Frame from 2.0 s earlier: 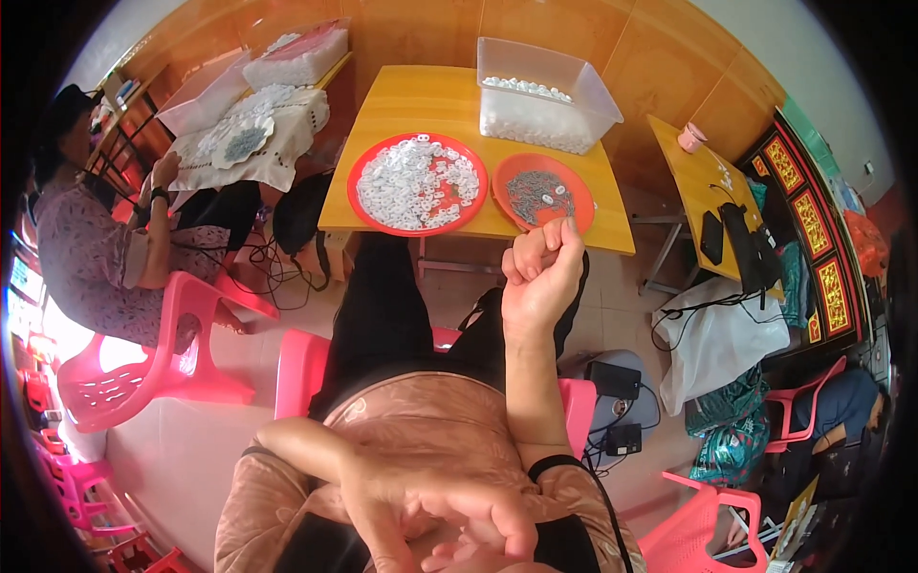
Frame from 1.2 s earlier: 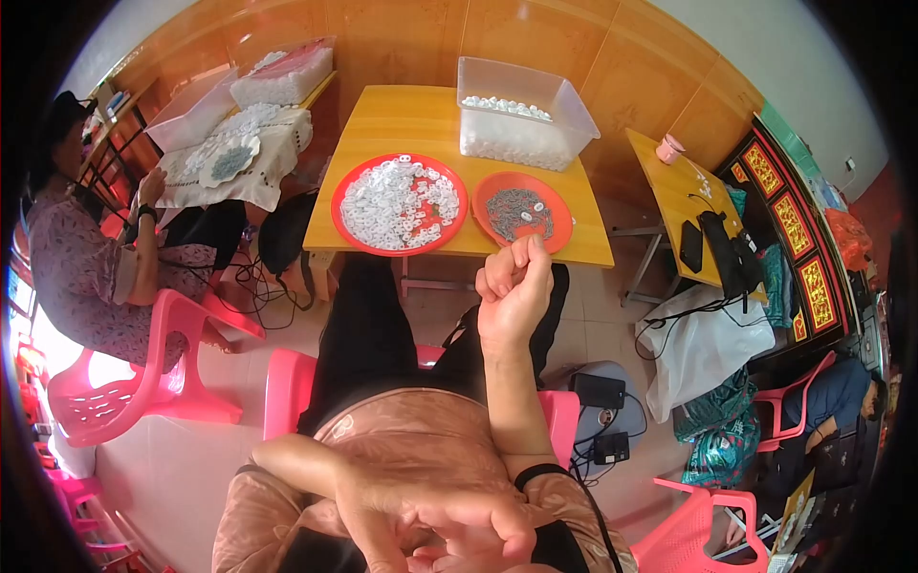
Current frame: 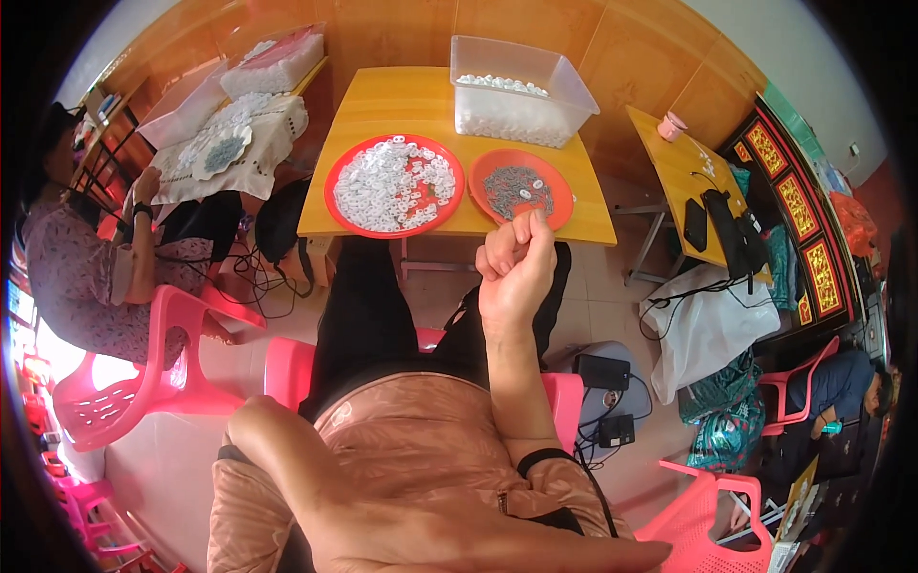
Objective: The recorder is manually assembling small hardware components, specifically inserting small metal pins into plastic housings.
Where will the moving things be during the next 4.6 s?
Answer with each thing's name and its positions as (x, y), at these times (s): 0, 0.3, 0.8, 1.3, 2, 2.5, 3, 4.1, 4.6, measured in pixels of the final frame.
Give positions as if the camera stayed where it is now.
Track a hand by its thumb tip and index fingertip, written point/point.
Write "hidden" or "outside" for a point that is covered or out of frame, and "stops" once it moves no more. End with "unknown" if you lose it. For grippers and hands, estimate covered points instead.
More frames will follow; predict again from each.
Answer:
left hand: outside/(652, 565) outside/(539, 553) (409, 190)/(403, 187) (441, 201)/(442, 198) (438, 196)/(436, 192) (437, 198)/(435, 193) (434, 196)/(429, 191) (414, 231)/(417, 243) (418, 190)/(415, 184)

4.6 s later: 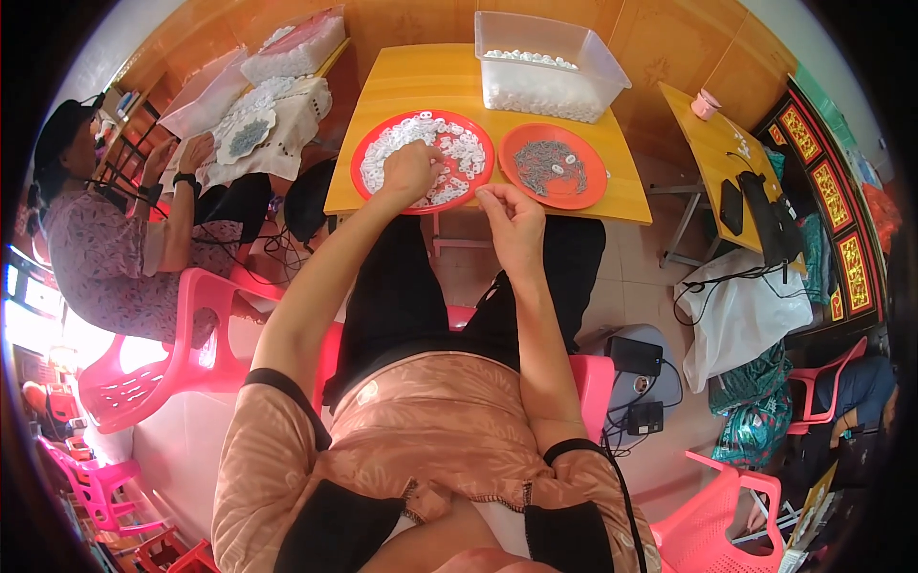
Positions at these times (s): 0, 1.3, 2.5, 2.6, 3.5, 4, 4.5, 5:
small white plastic insert: hidden (411, 209) (416, 212) (415, 212) (416, 218) (419, 223) (397, 208) (379, 196)
small metal pin: (475, 189) (425, 209) (422, 214) (422, 215) (424, 216) hidden hidden hidden
left hand: (445, 167)/(442, 161) (413, 210)/(414, 205) (416, 220)/(423, 198) (416, 220)/(423, 198) (423, 225)/(426, 201) (424, 227)/(429, 207) (392, 208)/(393, 190) (379, 203)/(381, 188)
right hand: (484, 193)/(482, 191) (444, 212)/(436, 208) (436, 215)/(428, 211) (436, 215)/(428, 212) (435, 217)/(431, 215) (435, 223)/(432, 221) (461, 173)/(460, 171) (432, 164)/(431, 163)

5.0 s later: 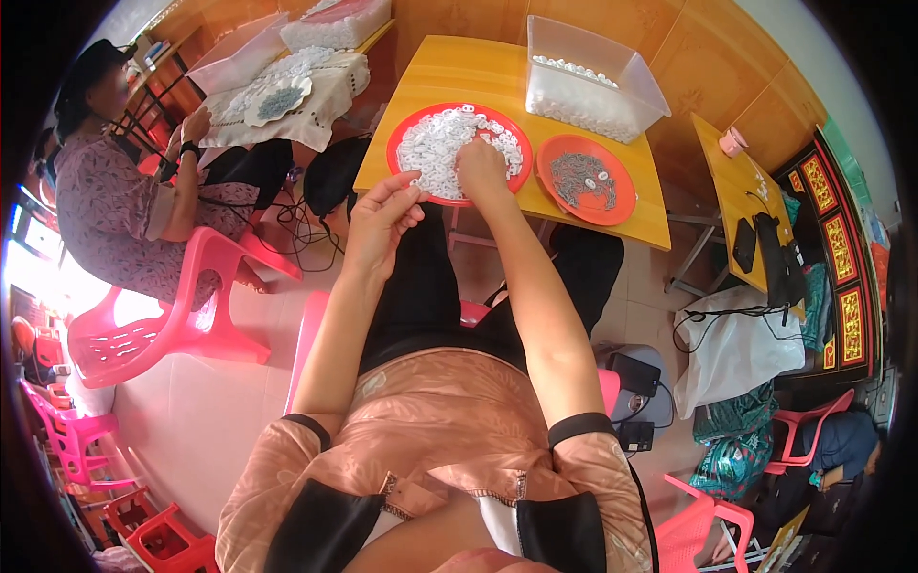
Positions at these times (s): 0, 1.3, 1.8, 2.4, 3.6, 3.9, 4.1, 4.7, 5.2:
small white plastic insert: (415, 182) (453, 209) (453, 208) (454, 211) hidden hidden hidden hidden hidden
left hand: (415, 190)/(418, 175) (453, 213)/(457, 197) (456, 214)/(458, 198) (465, 220)/(468, 195) (463, 214)/(467, 192) (461, 212)/(465, 191) (465, 216)/(470, 193) (463, 213)/(468, 192) (473, 218)/(478, 195)
right hand: (465, 159)/(464, 157) (493, 203)/(486, 190) (488, 204)/(483, 191) (484, 211)/(491, 190) (657, 546)/(729, 539) (652, 543)/(728, 538) (655, 552)/(726, 540) (663, 542)/(721, 526) (641, 410)/(656, 401)

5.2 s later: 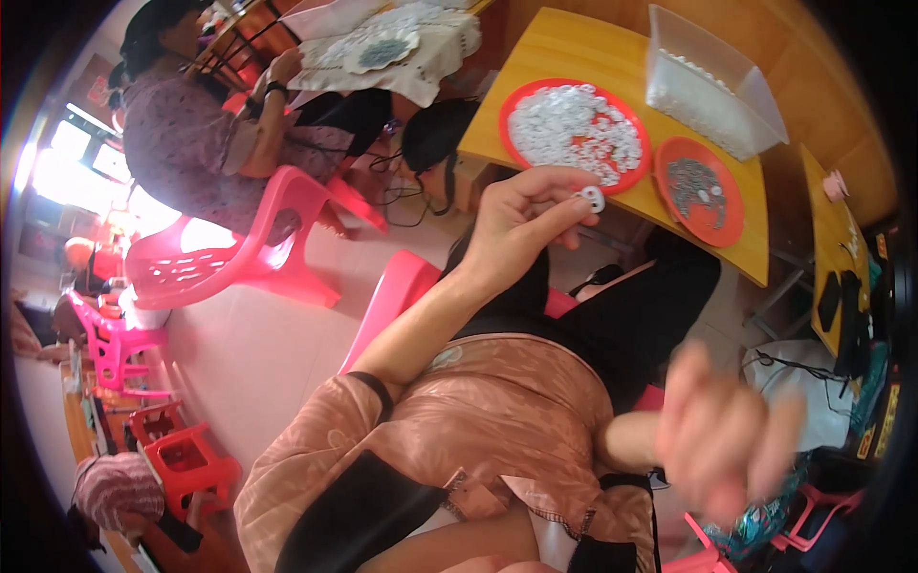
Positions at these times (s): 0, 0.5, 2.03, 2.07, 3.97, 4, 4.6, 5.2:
round white plastic housing: (592, 199) (575, 193) (570, 221) (569, 221) (565, 199) (567, 199) (559, 189) (571, 185)
left hand: (583, 204)/(590, 180) (568, 203)/(579, 178) (572, 228)/(588, 210) (572, 227)/(588, 210) (553, 186)/(585, 186) (555, 186)/(586, 186) (545, 175)/(576, 173) (570, 193)/(579, 182)
right hand: (728, 467)/(742, 459) (592, 206)/(584, 197) (587, 232)/(578, 234) (587, 230)/(578, 232) (555, 209)/(575, 206) (555, 209)/(576, 205) (576, 201)/(565, 205) (580, 193)/(559, 203)

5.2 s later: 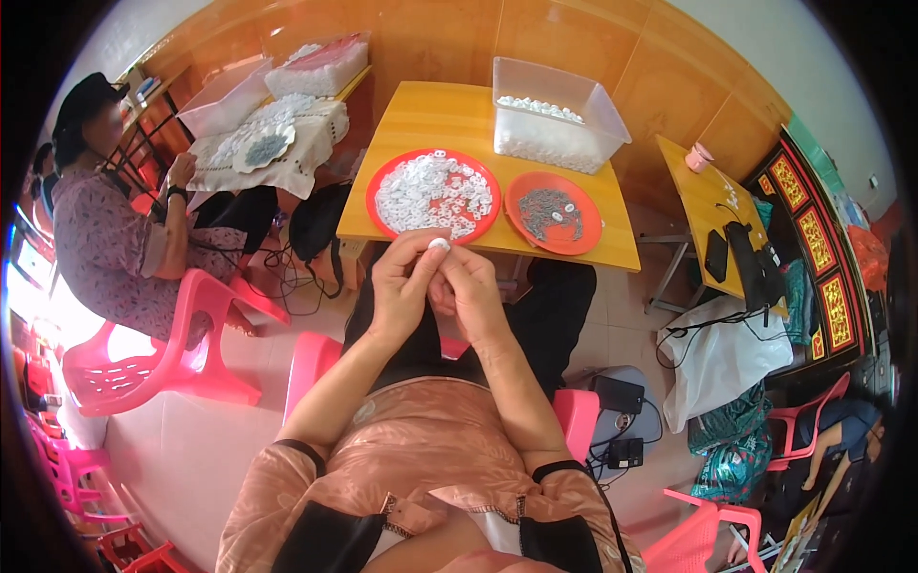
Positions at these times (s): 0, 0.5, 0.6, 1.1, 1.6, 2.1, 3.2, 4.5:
left hand: (439, 252)/(445, 240) (475, 183)/(465, 196) (493, 80)/(487, 90) (433, 195)/(434, 191) (460, 218)/(464, 213) (467, 222)/(468, 218) (432, 256)/(436, 264) (414, 239)/(423, 241)
right hand: (446, 249)/(431, 262) (500, 234)/(487, 236) (504, 231)/(491, 233) (517, 230)/(504, 230) (522, 227)/(507, 227) (514, 233)/(501, 234) (449, 260)/(448, 255) (445, 253)/(440, 251)

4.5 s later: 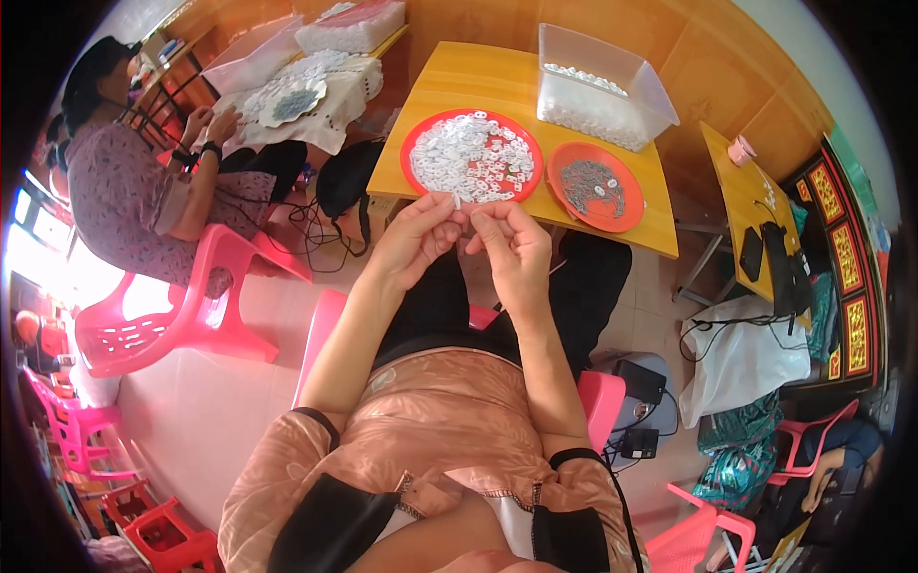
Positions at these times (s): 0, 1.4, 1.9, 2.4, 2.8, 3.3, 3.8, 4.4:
small white plastic insert: (456, 202) (472, 208) (471, 209) (474, 213) (481, 217) (435, 182) (433, 182) hidden
left hand: (449, 199)/(459, 201) (469, 211)/(474, 204) (471, 214)/(475, 207) (476, 216)/(479, 212) (482, 222)/(485, 219) (433, 188)/(438, 186) (430, 186)/(436, 184) (455, 200)/(458, 200)

